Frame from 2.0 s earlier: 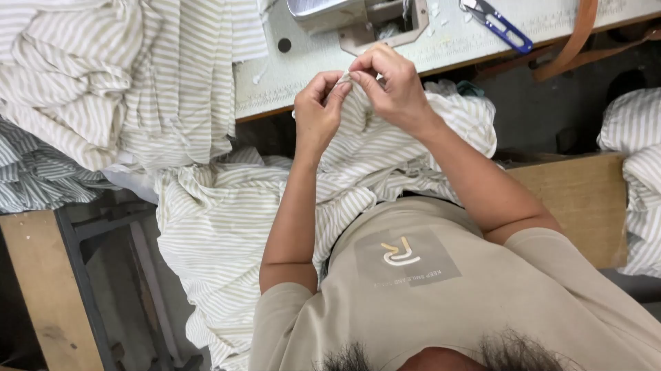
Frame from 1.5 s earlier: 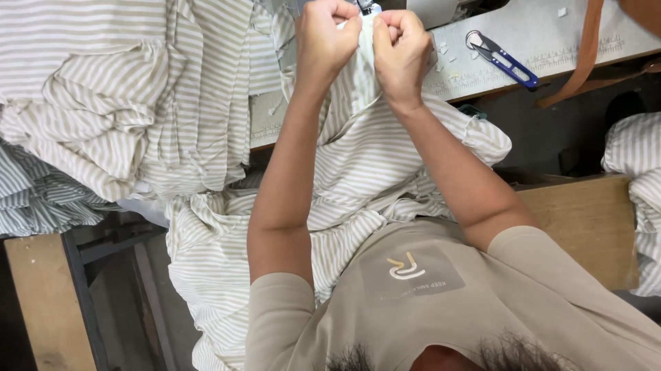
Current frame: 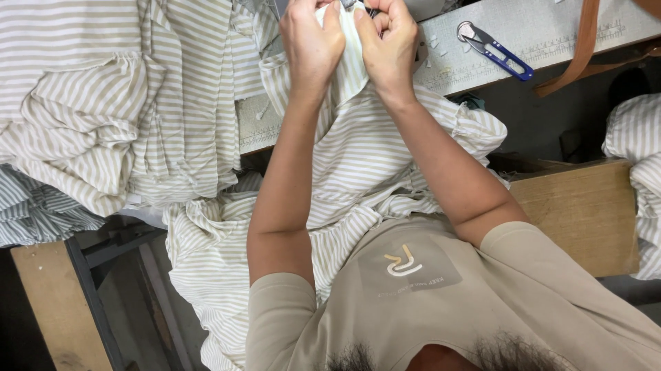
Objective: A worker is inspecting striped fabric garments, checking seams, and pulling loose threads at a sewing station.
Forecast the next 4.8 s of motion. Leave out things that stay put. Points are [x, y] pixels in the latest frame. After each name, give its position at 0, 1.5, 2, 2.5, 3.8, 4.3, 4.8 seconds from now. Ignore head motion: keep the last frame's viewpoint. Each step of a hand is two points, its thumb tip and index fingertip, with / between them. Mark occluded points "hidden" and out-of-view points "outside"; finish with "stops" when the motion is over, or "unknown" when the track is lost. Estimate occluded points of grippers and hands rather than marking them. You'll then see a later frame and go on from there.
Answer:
beige and white striped garment: [362, 149] [358, 141] [356, 140] [362, 139] [360, 134] [361, 132] [358, 141]
right hand: [362, 11]/[366, 7] [357, 43]/[376, 45] [353, 56]/[373, 69] [362, 83]/[401, 98] [368, 66]/[385, 85] [362, 59]/[391, 77] [427, 163]/[467, 148]

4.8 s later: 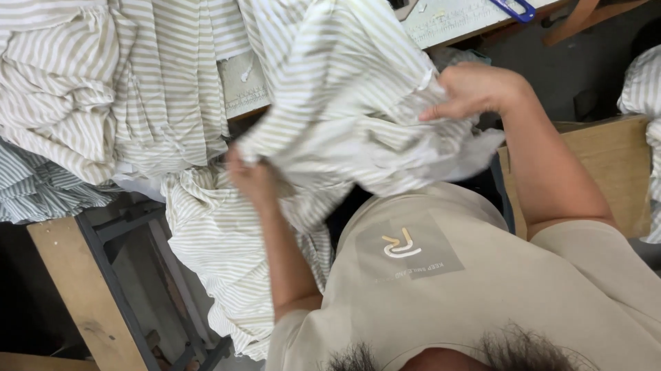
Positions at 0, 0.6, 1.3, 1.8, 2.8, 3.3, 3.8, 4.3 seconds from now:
beige and white striped garment: [346, 103] [319, 100] [309, 104] [312, 100] [317, 111] [314, 112] stops
left hand: [258, 155]/[246, 143] [208, 46]/[198, 11] [350, 106]/[352, 108] [353, 106]/[354, 109] [375, 115]/[370, 110] [371, 117]/[370, 111] [367, 118]/[368, 109] [371, 123]/[369, 106]
right hand: [419, 124]/[461, 105] [369, 146]/[384, 127] [377, 107]/[367, 103] [388, 76]/[411, 74] [386, 108]/[387, 111] [383, 108]/[381, 110] [380, 109]/[376, 108] [380, 106]/[375, 105]

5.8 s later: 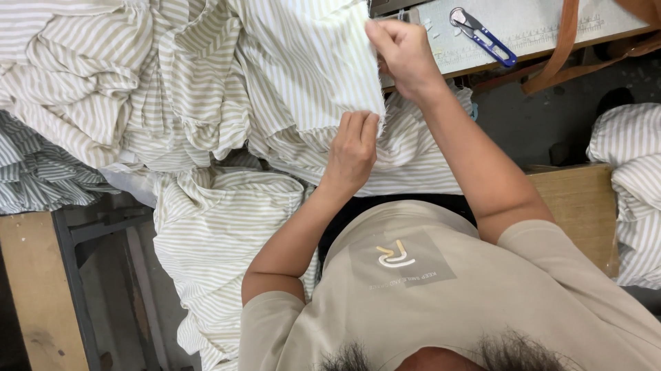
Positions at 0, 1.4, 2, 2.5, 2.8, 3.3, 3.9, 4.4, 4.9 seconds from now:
beige and white striped garment: [310, 98] [345, 95] [345, 99] [343, 105] [342, 106] [341, 108] [337, 101] [341, 94] [338, 90]
left hand: [362, 121]/[374, 117] [347, 33]/[351, 35] [336, 40]/[346, 41] [333, 42]/[346, 40] [332, 43]/[346, 40] [332, 44]/[353, 37] [341, 30]/[355, 18] [336, 22]/[352, 15] [335, 12]/[350, 15]
right hand: [366, 29]/[378, 53] [364, 22]/[362, 13] [363, 23]/[364, 18] [360, 28]/[360, 21] [362, 32]/[365, 42] [374, 36]/[378, 48] [368, 26]/[374, 36] [368, 22]/[374, 33] [365, 15]/[373, 30]

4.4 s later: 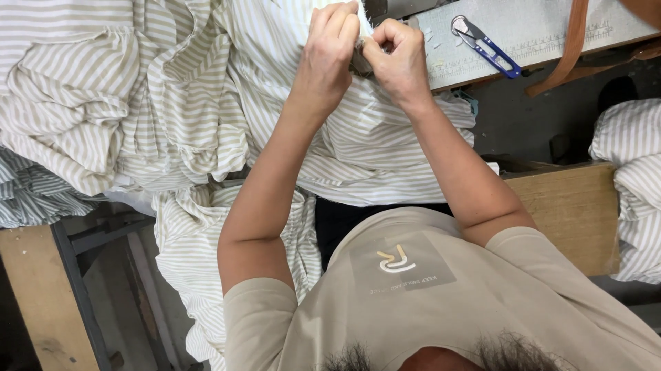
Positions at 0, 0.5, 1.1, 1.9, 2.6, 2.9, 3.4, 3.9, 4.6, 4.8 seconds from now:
beige and white striped garment: [341, 118] [338, 114] [334, 109] [298, 115] [300, 103] [299, 107] [298, 107] [298, 107] [325, 121] [324, 131]
left hand: [334, 45]/[351, 39] [333, 35]/[348, 39] [337, 25]/[346, 23] [359, 128]/[370, 130] [348, 130]/[369, 126] [348, 95]/[364, 98] [338, 64]/[358, 69] [349, 56]/[357, 58] [242, 131]/[233, 116] [100, 50]/[89, 38]
right hand: [367, 42]/[374, 54] [364, 35]/[373, 51] [360, 28]/[369, 45] [364, 64]/[354, 65] [359, 64]/[374, 84] [358, 47]/[383, 69] [362, 79]/[353, 75] [353, 89]/[362, 96] [391, 182]/[405, 181] [395, 215]/[403, 225]

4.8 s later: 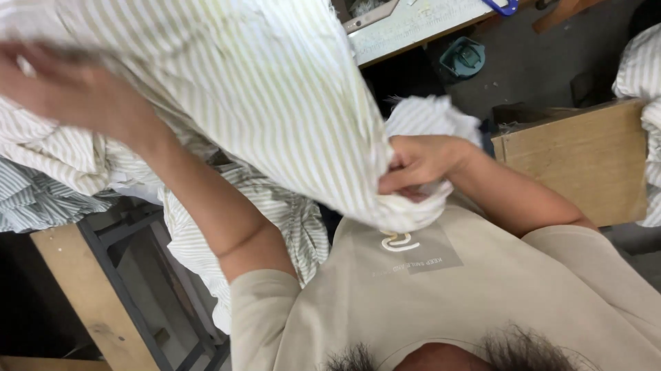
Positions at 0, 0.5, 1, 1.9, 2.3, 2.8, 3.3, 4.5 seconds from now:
beige and white striped garment: [289, 103] [290, 97] [290, 94] [293, 108] [300, 96] [299, 85] [301, 82] [271, 83]
left hand: [34, 46]/[20, 34] [197, 18]/outside [332, 90]/[332, 79] [277, 34]/[286, 28] [311, 19]/[302, 41] [299, 2]/outside outside [306, 24]/outside
right hand: [376, 185]/[389, 194] [373, 64]/[373, 62] [378, 9]/[389, 18] [343, 138]/[348, 138] [342, 55]/[335, 46] [324, 32]/[326, 25] [326, 42]/[343, 51] [322, 6]/[328, 2]

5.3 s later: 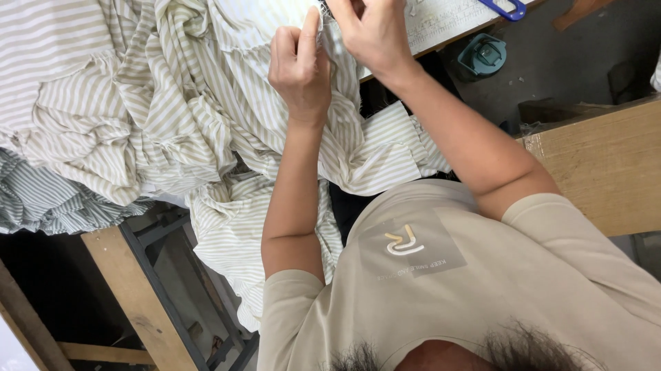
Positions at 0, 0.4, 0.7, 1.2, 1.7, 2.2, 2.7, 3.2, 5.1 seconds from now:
beige and white striped garment: [268, 93] [260, 99] [263, 100] [266, 95] [266, 92] [257, 95] [255, 98] stops
left hand: [298, 28]/[311, 10] [285, 38]/[310, 13] [292, 42]/[309, 12] [309, 27]/[308, 10] [307, 23]/[311, 8] [296, 12]/[300, 8] [298, 12]/[304, 3] [298, 15]/[305, 12] [331, 17]/[311, 4]
right hand: outside/[357, 18] outside/[332, 13] [324, 4]/[328, 18] [320, 34]/[322, 23] [323, 22]/[320, 27] [322, 10]/[343, 40] [318, 3]/[354, 19] [322, 6]/[347, 19] [326, 13]/[347, 20]

